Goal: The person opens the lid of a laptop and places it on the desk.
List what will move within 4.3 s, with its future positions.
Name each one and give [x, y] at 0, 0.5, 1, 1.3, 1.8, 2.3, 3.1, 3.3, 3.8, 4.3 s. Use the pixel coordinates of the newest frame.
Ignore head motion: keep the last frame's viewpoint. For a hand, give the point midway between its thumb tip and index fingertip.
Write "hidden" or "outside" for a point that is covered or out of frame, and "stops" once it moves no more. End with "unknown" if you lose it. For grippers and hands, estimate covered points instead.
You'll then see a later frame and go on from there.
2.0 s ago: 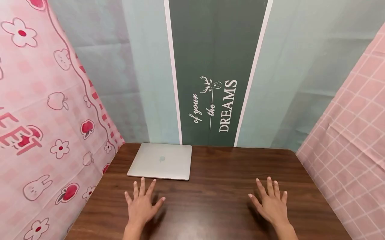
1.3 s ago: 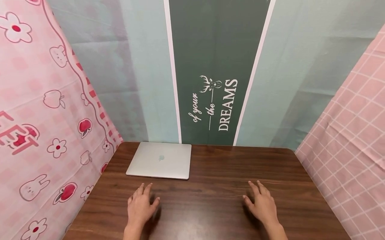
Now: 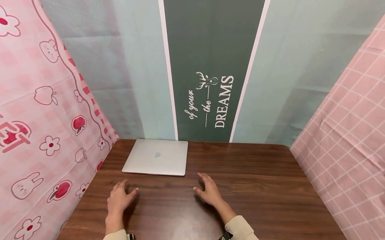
silver laptop: [156, 157] [156, 157] [156, 157] [156, 157] [156, 157] [157, 157] [158, 159] [159, 159] [161, 161] [163, 163]
left hand: [133, 187] [129, 182] [129, 178] [129, 175] [130, 171] [130, 173] [132, 175] [133, 176] [136, 179] [137, 181]
right hand: [200, 183] [194, 180] [186, 178] [184, 175] [185, 177] [184, 179] [188, 174] [188, 175] [190, 179] [192, 180]

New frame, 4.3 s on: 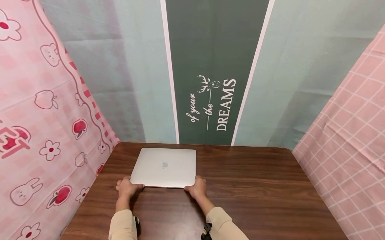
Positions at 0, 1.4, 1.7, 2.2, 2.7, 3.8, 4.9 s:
silver laptop: [164, 167] [172, 172] [173, 173] [175, 174] [180, 176] [187, 179] [201, 183]
left hand: [138, 185] [146, 192] [147, 192] [149, 193] [152, 195] [158, 198] [172, 202]
right hand: [193, 184] [205, 191] [206, 191] [209, 192] [214, 193] [224, 199] [239, 204]

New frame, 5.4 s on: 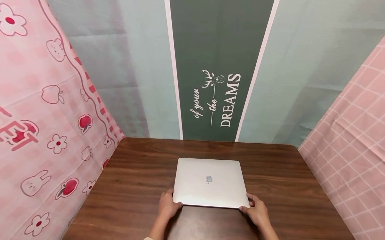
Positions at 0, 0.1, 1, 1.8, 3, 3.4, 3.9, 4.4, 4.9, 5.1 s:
right hand: [249, 205] [249, 205] [250, 206] [232, 198] [213, 206] stops

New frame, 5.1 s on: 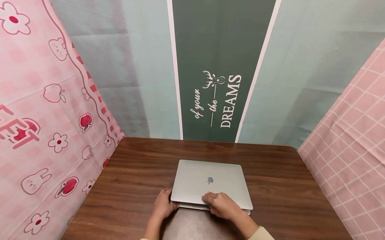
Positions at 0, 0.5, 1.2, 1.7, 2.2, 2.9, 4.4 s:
right hand: [211, 205] [213, 200] [215, 188] [216, 179] [217, 173] [218, 162] [218, 144]

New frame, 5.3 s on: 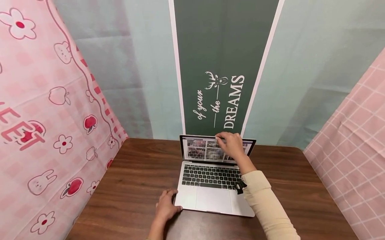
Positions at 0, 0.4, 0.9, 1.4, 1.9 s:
right hand: [221, 138] [220, 132] [220, 128] [220, 125] [220, 124]

